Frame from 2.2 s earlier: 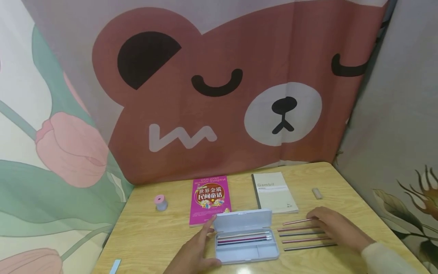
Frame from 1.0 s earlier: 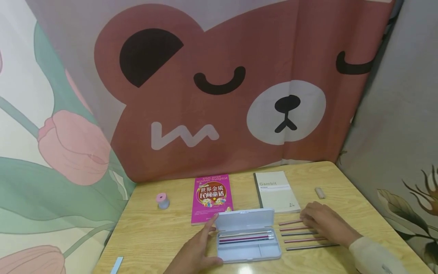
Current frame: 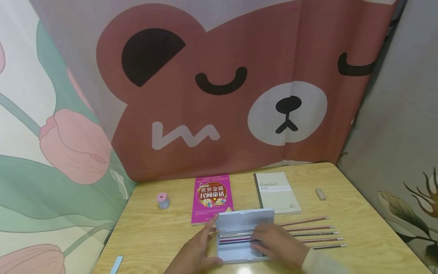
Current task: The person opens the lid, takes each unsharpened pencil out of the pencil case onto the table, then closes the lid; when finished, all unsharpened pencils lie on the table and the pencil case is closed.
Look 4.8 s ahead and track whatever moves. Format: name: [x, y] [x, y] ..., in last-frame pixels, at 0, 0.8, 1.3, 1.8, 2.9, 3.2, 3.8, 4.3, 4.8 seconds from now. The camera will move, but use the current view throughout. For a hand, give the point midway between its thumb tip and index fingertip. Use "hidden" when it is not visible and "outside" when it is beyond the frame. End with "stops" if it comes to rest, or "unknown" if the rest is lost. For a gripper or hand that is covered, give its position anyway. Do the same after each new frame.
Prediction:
dark blue striped pencil: [246, 241] [246, 244] [246, 244] [248, 244] [268, 243] [295, 247] [319, 255] stops
right hand: [253, 246] [251, 248] [250, 247] [250, 247] [269, 245] [296, 251] [317, 261] [319, 259] [292, 244]

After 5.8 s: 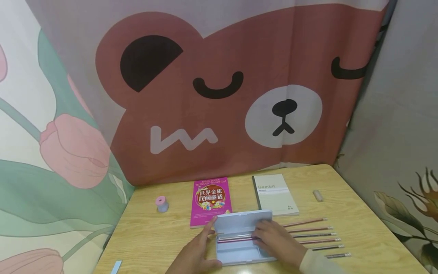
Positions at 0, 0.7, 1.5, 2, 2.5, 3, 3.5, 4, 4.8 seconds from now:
pale yellow pencil: [244, 237] [246, 242] [265, 238] [306, 220] [303, 219] stops
right hand: [254, 242] [255, 243] [276, 236] [310, 224] unknown

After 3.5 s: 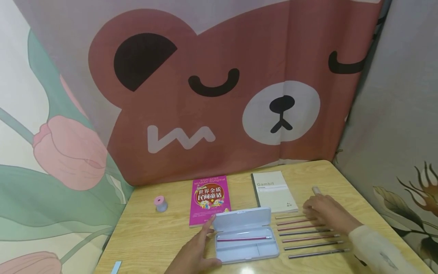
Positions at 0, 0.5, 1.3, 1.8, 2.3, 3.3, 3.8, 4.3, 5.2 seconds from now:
magenta pencil: [244, 239] [244, 239] [244, 239] [245, 244] [245, 244] [265, 238] [313, 247] [322, 262] [323, 263]
right hand: [306, 214] [274, 234] [245, 246] [246, 247] [247, 247] [268, 241] [309, 255] [320, 265] [311, 244]

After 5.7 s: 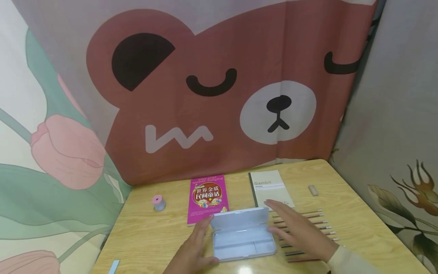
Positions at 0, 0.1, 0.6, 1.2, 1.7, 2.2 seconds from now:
left hand: [218, 238] [218, 238] [220, 231] [226, 243] [226, 248] [226, 248]
right hand: [269, 216] [266, 217] [264, 222] [262, 245] stops

